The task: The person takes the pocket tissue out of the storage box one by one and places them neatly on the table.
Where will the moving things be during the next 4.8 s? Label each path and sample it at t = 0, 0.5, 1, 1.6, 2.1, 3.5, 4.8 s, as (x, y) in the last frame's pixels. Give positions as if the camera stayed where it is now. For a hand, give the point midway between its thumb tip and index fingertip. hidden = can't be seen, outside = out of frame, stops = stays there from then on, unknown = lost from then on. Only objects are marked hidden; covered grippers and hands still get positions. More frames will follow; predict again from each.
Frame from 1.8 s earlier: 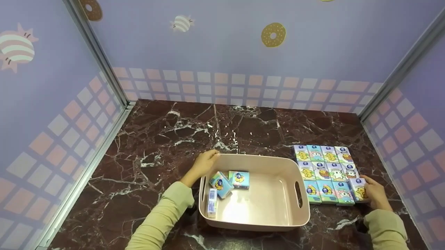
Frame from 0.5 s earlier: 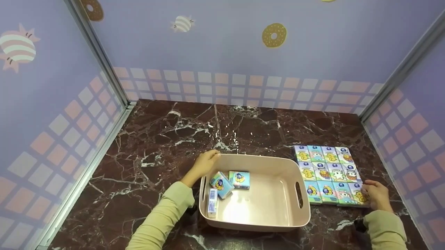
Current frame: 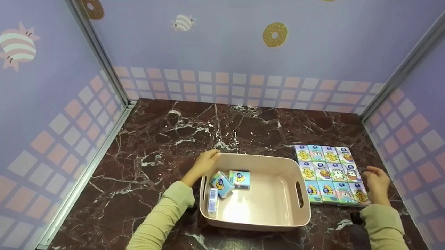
right hand: (361, 166) (343, 146) (309, 138) (279, 142) (261, 156) (245, 176) (243, 173)

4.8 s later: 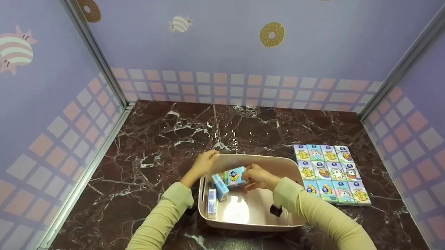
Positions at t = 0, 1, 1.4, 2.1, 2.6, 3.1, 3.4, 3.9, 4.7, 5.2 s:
blue tissue pack: (235, 177) (266, 159) (293, 151) (312, 164) (313, 189) (314, 203) (315, 206) (315, 211) (315, 219) (318, 219)
right hand: (242, 173) (266, 146) (294, 137) (312, 149) (309, 174) (312, 188) (315, 193) (317, 197) (304, 198) (306, 202)

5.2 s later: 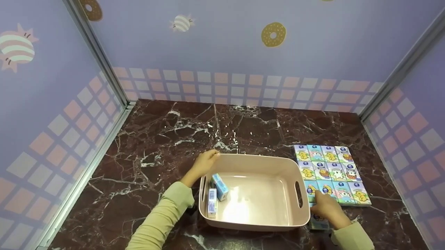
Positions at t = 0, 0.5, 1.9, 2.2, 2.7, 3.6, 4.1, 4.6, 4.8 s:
blue tissue pack: (219, 187) (219, 187) (219, 187) (219, 187) (219, 187) (222, 185) (236, 181) (253, 167) (267, 161)
right hand: (306, 202) (307, 201) (262, 163) (246, 167) (225, 175) (225, 183) (231, 171) (246, 155) (259, 149)

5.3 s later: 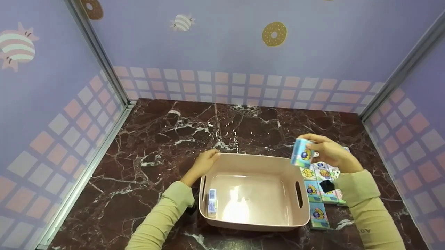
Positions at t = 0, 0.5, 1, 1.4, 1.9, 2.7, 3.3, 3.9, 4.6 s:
blue tissue pack: (303, 153) (323, 173) (331, 192) (335, 204) (336, 214) (336, 216) (333, 212) stops
right hand: (298, 140) (316, 158) (323, 176) (326, 189) (330, 201) (332, 204) (321, 213) (320, 213) (307, 172)

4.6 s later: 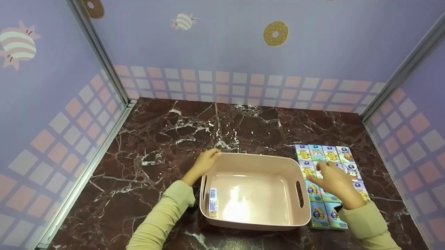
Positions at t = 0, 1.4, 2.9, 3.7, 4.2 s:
purple tissue pack with yellow cartoon: (213, 201) (213, 201) (222, 188) (253, 171) (288, 167)
right hand: (308, 172) (221, 190) (222, 181) (247, 159) (281, 154)

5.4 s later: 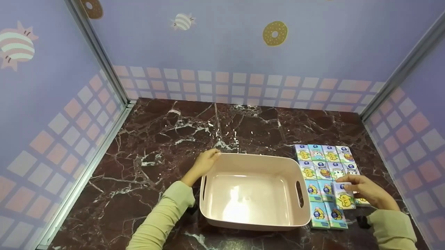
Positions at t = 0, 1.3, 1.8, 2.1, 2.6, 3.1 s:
purple tissue pack with yellow cartoon: (344, 195) (355, 219) stops
right hand: (336, 182) (352, 205) (356, 212) (354, 213) (357, 205) unknown

